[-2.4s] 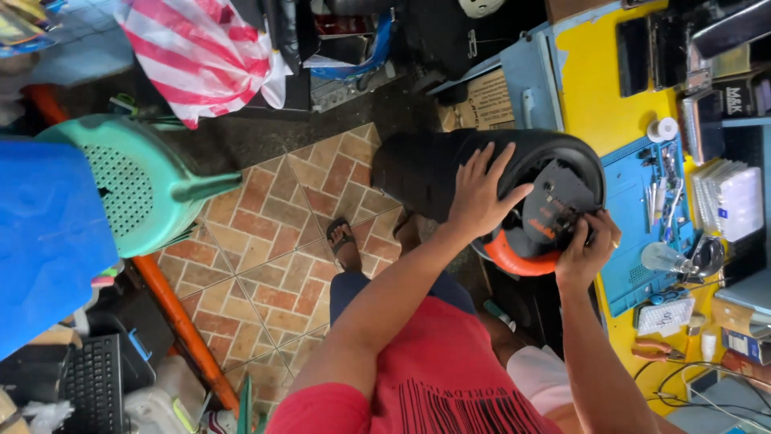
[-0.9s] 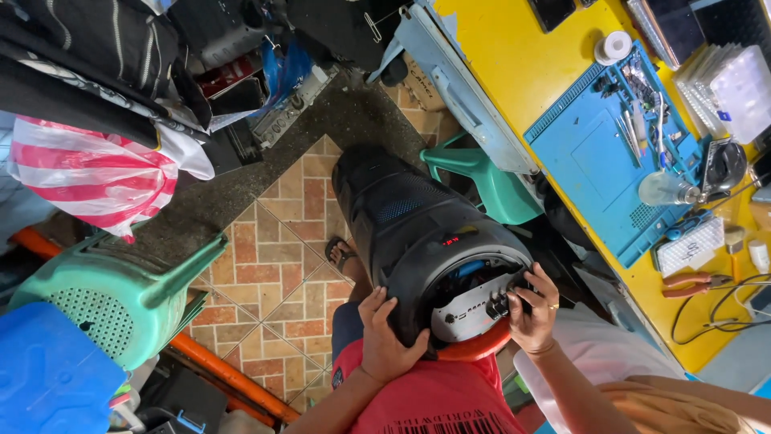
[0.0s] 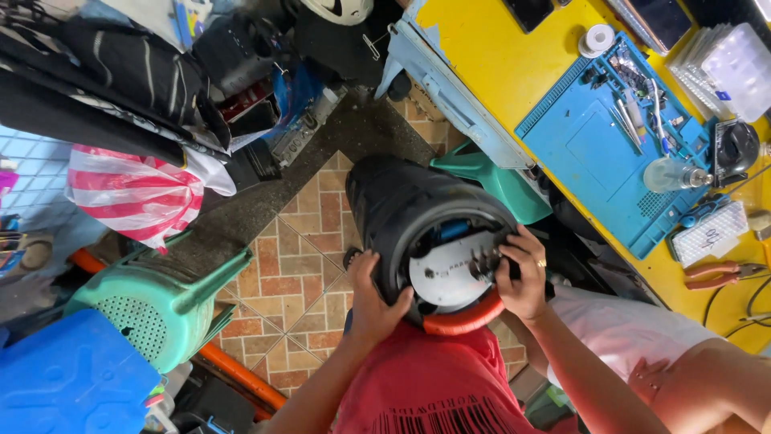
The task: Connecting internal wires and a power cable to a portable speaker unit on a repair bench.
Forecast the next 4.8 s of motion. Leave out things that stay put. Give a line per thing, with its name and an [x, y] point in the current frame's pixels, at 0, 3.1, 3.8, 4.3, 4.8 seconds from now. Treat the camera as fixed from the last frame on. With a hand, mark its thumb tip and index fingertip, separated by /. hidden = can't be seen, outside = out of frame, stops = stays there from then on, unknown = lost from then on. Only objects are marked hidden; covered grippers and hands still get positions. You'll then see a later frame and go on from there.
black portable speaker with orange handle: [428, 241] outside stops
left hand: [411, 290]/[375, 254] [649, 126]/[655, 104] outside outside outside
right hand: [503, 257]/[501, 248] outside outside outside outside

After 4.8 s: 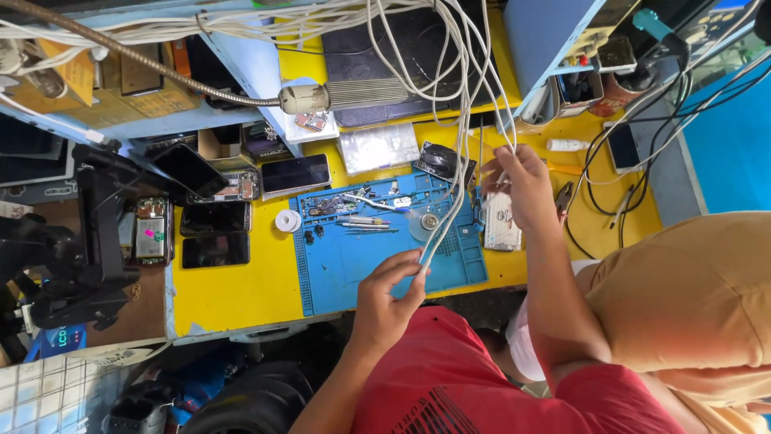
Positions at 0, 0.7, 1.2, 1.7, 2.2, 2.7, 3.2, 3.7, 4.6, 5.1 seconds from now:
bunch of white cables: [464, 90] [445, 69] [441, 51] [433, 40] stops
white charging cable: hidden hidden hidden hidden [385, 14] [338, 67] [313, 67] [326, 53] [282, 100] [278, 92]
left hand: [424, 273]/[432, 268] [446, 268]/[447, 261] [399, 213]/[404, 205] [323, 79]/[324, 70] [381, 23]/[380, 23] [317, 94]/[318, 95] [308, 129]/[298, 109] [316, 82]/[313, 68] [265, 114]/[271, 96] [288, 106]/[285, 87]
right hand: [502, 148]/[501, 150] [473, 132]/[463, 115] [501, 45]/[492, 28] [491, 4]/[491, 8] outside [490, 114]/[481, 119] [356, 132]/[347, 121] [367, 38]/[346, 26] [313, 128]/[308, 124] [293, 154]/[292, 132]

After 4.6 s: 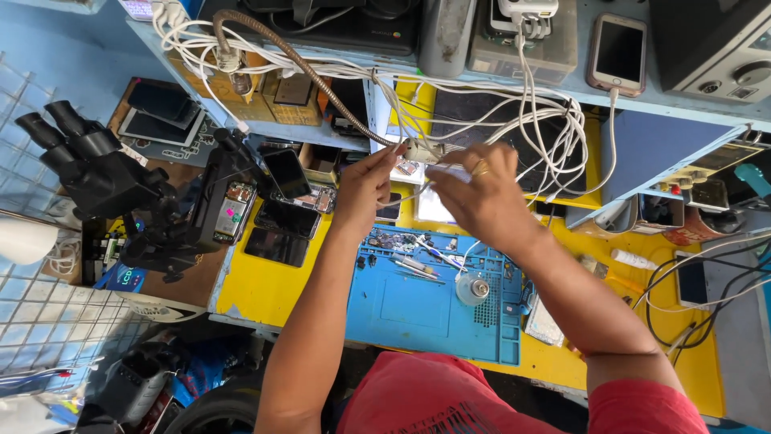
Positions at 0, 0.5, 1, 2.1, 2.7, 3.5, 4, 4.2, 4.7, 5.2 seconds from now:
white charging cable: [416, 151] [410, 143] [411, 120] [402, 68] [366, 53] [305, 104] [282, 296] [325, 325] [324, 330] [299, 369]
left hand: [395, 156]/[403, 144] [414, 155]/[415, 140] [388, 102]/[393, 104] [375, 55]/[380, 58] [347, 40]/[365, 44] [224, 63]/[208, 30] [206, 248]/[281, 206] [316, 404]/[351, 382] outside/[295, 428] outside
right hand: [436, 181]/[434, 178] [404, 195]/[409, 177] [404, 181]/[406, 173] [410, 83]/[417, 83] [395, 95]/[393, 87] [409, 114]/[409, 107] [384, 341]/[381, 340] [346, 424]/[329, 419] outside outside

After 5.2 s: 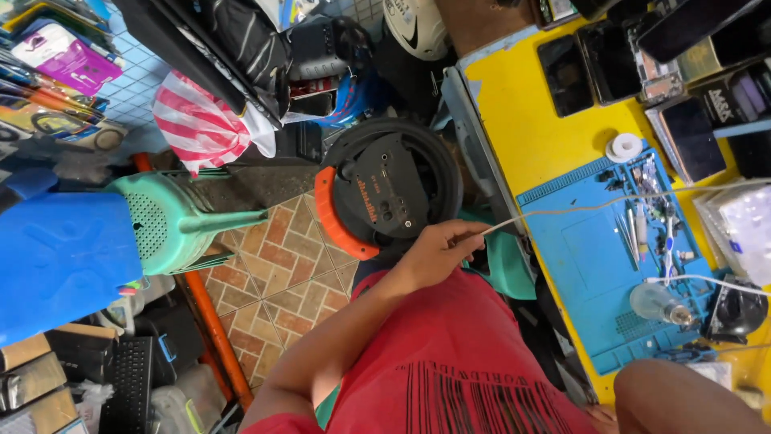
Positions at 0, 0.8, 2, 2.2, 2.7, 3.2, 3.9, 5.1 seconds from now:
black portable speaker with orange handle: [389, 189] [389, 191] [422, 227] [428, 230] [442, 225] [440, 218] stops
black speaker control panel: [382, 189] [382, 189] [423, 231] [425, 233] [447, 234] [457, 235] [447, 236] [457, 224]
white charging cable: [590, 207] [610, 182] [629, 171] [614, 171] [614, 187] [601, 201] [588, 235] [600, 244]
left hand: [478, 236]/[487, 225] [345, 195]/[322, 181] [393, 257]/[381, 241] [399, 267]/[389, 251] [420, 236]/[406, 215] [435, 224]/[441, 225] [422, 236]/[428, 235] [460, 280]/[443, 230]
right hand: [486, 265]/[477, 257] [510, 210]/[491, 209] [535, 214]/[519, 205] [532, 213]/[518, 205] [523, 222]/[506, 220] [506, 226]/[497, 241] [480, 233]/[484, 225] [482, 255]/[488, 248]

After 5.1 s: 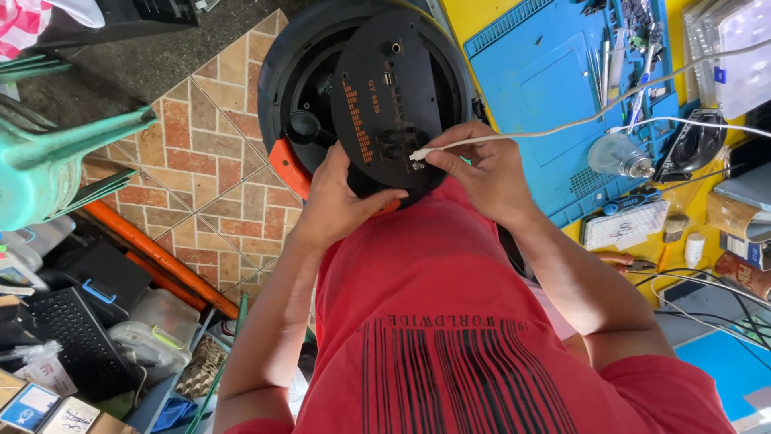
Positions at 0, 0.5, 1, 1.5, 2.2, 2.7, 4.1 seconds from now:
black speaker control panel: [388, 106] [399, 104] [402, 100] [402, 100] [403, 97] [402, 97] [398, 94]
white charging cable: [590, 118] [603, 134] [606, 136] [602, 140] [601, 136] [593, 133] [572, 121]
left hand: [401, 190]/[367, 122] [402, 169]/[384, 135] [396, 163]/[392, 138] [401, 167]/[398, 146] [403, 166]/[399, 148] [399, 164]/[395, 146] [389, 161]/[384, 147]
right hand: [426, 155]/[434, 142] [434, 158]/[433, 150] [432, 164]/[434, 157] [433, 169]/[430, 163] [433, 167]/[429, 163] [429, 165]/[426, 157] [436, 160]/[431, 155]

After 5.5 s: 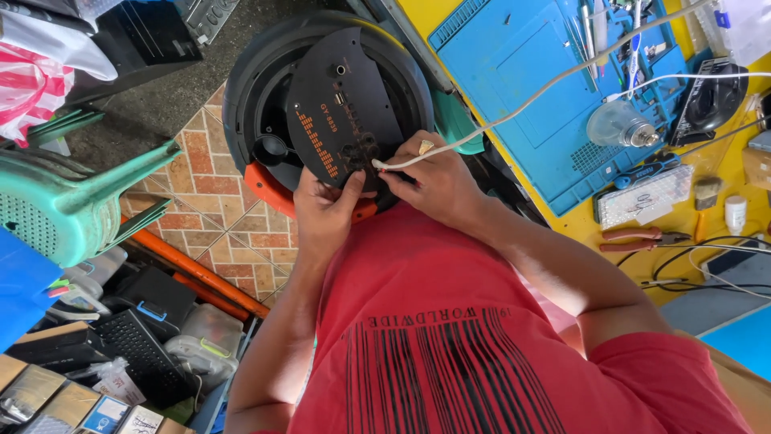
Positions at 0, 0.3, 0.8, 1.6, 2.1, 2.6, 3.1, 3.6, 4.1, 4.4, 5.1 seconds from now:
white charging cable: [530, 102] [528, 104] [544, 87] [552, 63] stops
left hand: [359, 174]/[347, 164] [358, 175]/[345, 162] [343, 177]/[320, 145] [295, 173]/[283, 165] [261, 233]/[324, 282] [274, 156]/[292, 183] [323, 155]/[316, 156] [326, 152]/[312, 168] stops
right hand: [381, 172]/[380, 166] [381, 170]/[380, 166] [382, 175]/[379, 159] [410, 207]/[418, 190] [523, 155]/[486, 226] [415, 174]/[432, 195] [393, 175]/[390, 169] [393, 174]/[390, 168] [387, 182]/[391, 167] [382, 181]/[392, 167] [380, 173]/[387, 164]

